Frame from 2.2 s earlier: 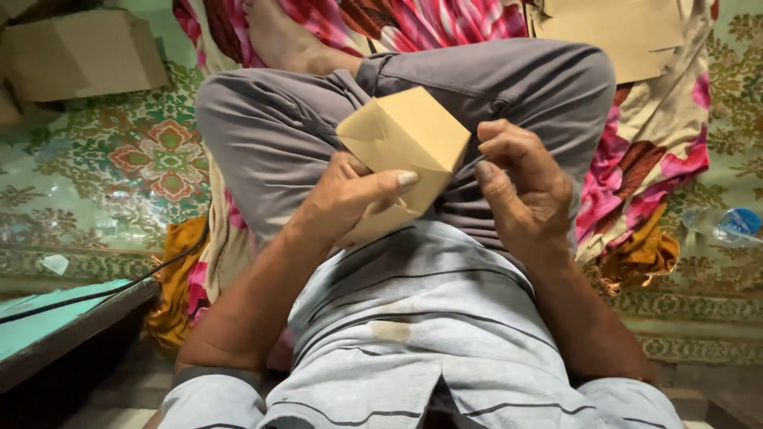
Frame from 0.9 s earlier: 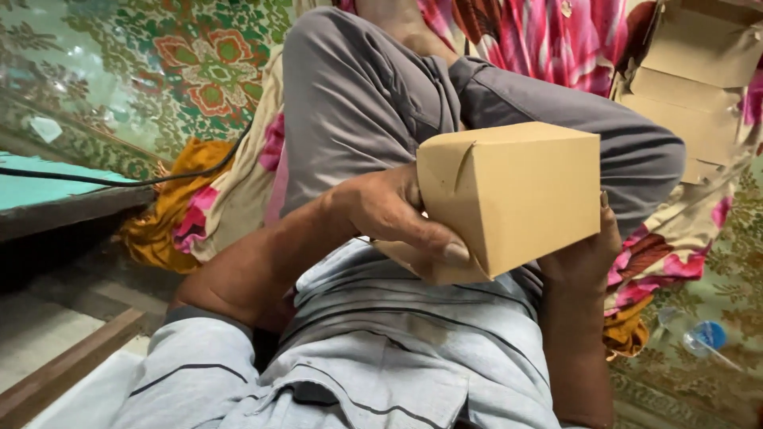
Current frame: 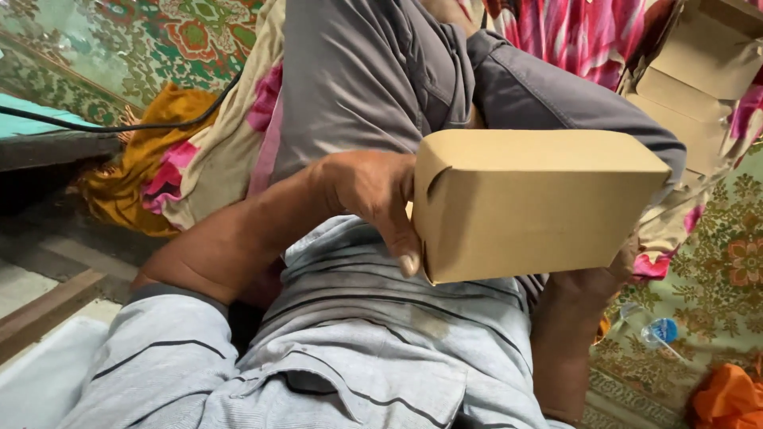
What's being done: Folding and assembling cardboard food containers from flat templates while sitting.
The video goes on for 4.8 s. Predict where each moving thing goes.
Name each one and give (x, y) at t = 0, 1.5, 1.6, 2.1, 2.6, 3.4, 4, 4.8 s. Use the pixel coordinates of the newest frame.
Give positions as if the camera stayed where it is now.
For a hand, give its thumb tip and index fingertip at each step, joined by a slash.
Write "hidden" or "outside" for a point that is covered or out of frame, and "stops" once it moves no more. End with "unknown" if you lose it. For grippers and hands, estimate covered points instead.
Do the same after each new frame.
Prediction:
brown cardboard food container: (533, 203) (624, 168) (627, 154) (528, 145) (560, 183) (603, 177) (555, 182) (562, 180)
left hand: (412, 280)/(449, 257) (459, 136)/(472, 115) (433, 80)/(445, 69) (439, 113)/(444, 91) (522, 233)/(502, 204) (518, 165)/(504, 168) (490, 212)/(478, 197) (512, 231)/(490, 235)
right hand: (611, 230)/(611, 209) (687, 263)/(695, 235) (667, 241)/(687, 255) (536, 201)/(521, 208) (486, 240)/(487, 231) (644, 223)/(657, 207) (551, 247)/(573, 210) (523, 249)/(553, 236)

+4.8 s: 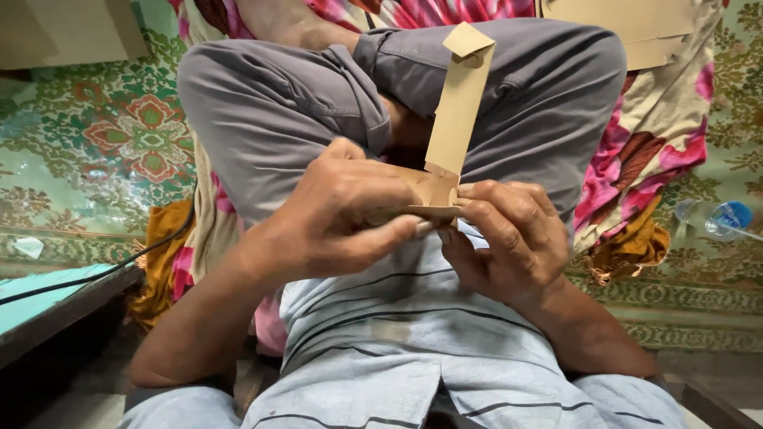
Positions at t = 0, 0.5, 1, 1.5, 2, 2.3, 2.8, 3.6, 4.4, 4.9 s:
brown cardboard food container: (446, 153) (438, 151) (430, 154) (427, 150) (422, 153) (425, 152) (428, 150) (439, 127) (398, 157) (407, 146)
left hand: (418, 220)/(402, 232) (411, 188)/(429, 190) (412, 176)/(407, 193) (413, 168)/(399, 193) (390, 172)/(383, 197) (399, 171)/(386, 198) (402, 173)/(391, 199) (437, 173)/(435, 194) (408, 200)/(412, 209) (419, 182)/(423, 201)
right hand: (450, 228)/(464, 206) (464, 211)/(473, 201) (448, 214)/(449, 206) (456, 207)/(448, 202) (453, 206)/(440, 205) (456, 209)/(447, 204) (461, 202)/(457, 203) (508, 180)/(508, 178) (461, 201)/(455, 198) (474, 185)/(466, 181)

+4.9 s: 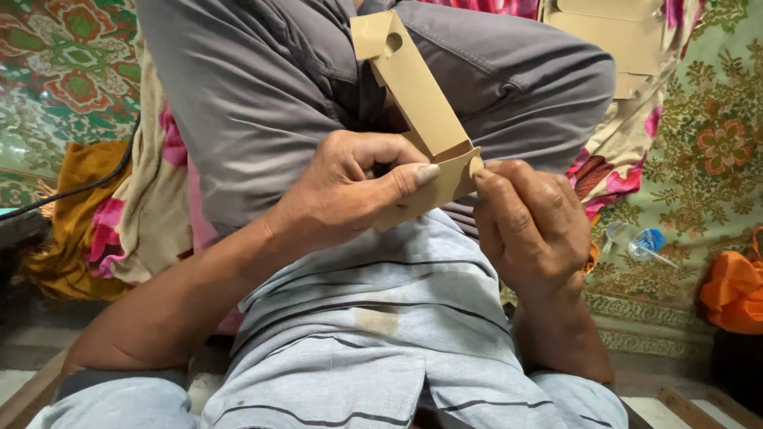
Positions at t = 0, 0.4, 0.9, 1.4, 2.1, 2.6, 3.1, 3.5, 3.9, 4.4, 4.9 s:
brown cardboard food container: (427, 129) (442, 114) (458, 93) (442, 118) (404, 122) (398, 123) (403, 122) (433, 104) (434, 107) (435, 103) (439, 102)
left hand: (434, 170)/(432, 191) (460, 153)/(444, 185) (477, 126)/(468, 147) (462, 127)/(423, 174) (417, 177)/(408, 176) (399, 166)/(399, 174) (403, 162)/(412, 168) (441, 148)/(438, 172) (441, 146)/(433, 172) (442, 151)/(446, 169) (455, 148)/(454, 170)
right hand: (489, 183)/(482, 177) (505, 173)/(503, 167) (531, 149)/(525, 144) (478, 198)/(479, 196) (449, 192)/(442, 193) (453, 185)/(445, 189) (449, 177)/(448, 178) (495, 163)/(482, 161) (490, 168)/(484, 164) (485, 164)/(478, 157) (507, 156)/(494, 147)

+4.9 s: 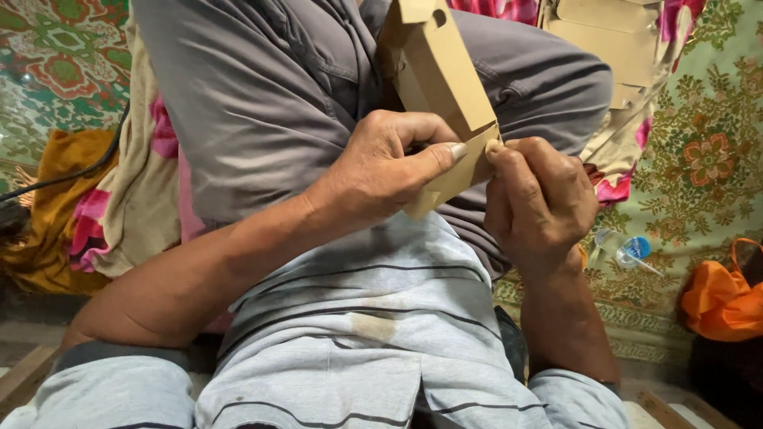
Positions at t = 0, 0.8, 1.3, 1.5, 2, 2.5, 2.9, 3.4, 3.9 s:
brown cardboard food container: (444, 101) (443, 96) (443, 100) (443, 101) (422, 122) (399, 115) (400, 107) (399, 150) (417, 174)
left hand: (457, 149)/(456, 171) (461, 144)/(461, 164) (460, 145)/(457, 167) (454, 144)/(446, 168) (442, 175)/(434, 180) (424, 189)/(431, 181) (389, 146)/(400, 120) (378, 196)/(397, 167) (360, 255)/(383, 245)
right hand: (509, 159)/(496, 149) (501, 163)/(490, 152) (493, 173)/(504, 158) (492, 161)/(500, 157) (463, 169)/(483, 161) (440, 189)/(449, 177) (507, 168)/(512, 155) (528, 129)/(471, 115) (521, 142)/(501, 125)

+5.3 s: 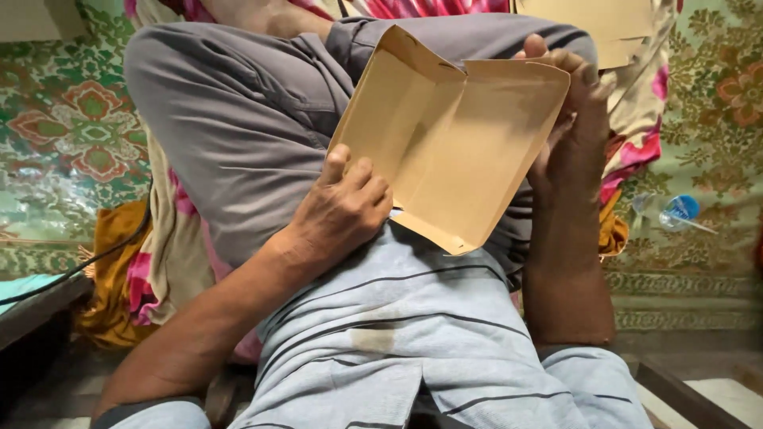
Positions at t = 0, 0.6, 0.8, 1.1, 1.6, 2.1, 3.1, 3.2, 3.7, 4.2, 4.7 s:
brown cardboard food container: (447, 143) (438, 131) (436, 123) (422, 123) (433, 116) (404, 108) (395, 89) (395, 89) (396, 100) (448, 107) (430, 157)
left hand: (374, 177)/(373, 196) (371, 176)/(370, 199) (378, 183)/(374, 194) (379, 181)/(372, 186) (384, 165)/(384, 158) (453, 212)/(455, 171) (468, 133)/(444, 131) (454, 123)/(440, 129) (428, 84)/(422, 87) (440, 180)/(411, 181) (404, 209)/(412, 211)
right hand: (589, 69)/(549, 64) (533, 136)/(559, 73) (528, 127)/(550, 84) (506, 121)/(505, 98) (554, 127)/(550, 109) (535, 143)/(531, 131) (450, 175)/(460, 159) (442, 174)/(455, 156) (434, 197)/(447, 160) (571, 169)/(569, 144) (472, 193)/(456, 173)

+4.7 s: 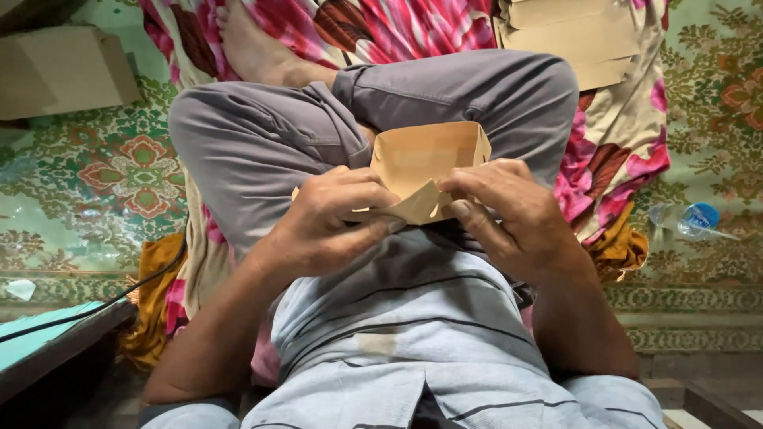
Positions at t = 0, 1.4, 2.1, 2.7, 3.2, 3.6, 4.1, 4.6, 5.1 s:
brown cardboard food container: (417, 173) (416, 179) (407, 185) (406, 184) (406, 179) stops
left hand: (397, 219)/(403, 220) (395, 206)/(401, 208) (401, 218)/(415, 209) (402, 229)/(405, 227) (399, 230)/(406, 226) (398, 221)/(400, 224) (399, 217)/(392, 226) (402, 212)/(399, 224) (394, 214)/(390, 225)
right hand: (458, 203)/(443, 186) (437, 214)/(435, 214) (439, 233)/(442, 244) (448, 249)/(445, 215) (439, 231)/(418, 205) (426, 232)/(417, 223) (414, 225)/(411, 229) stops

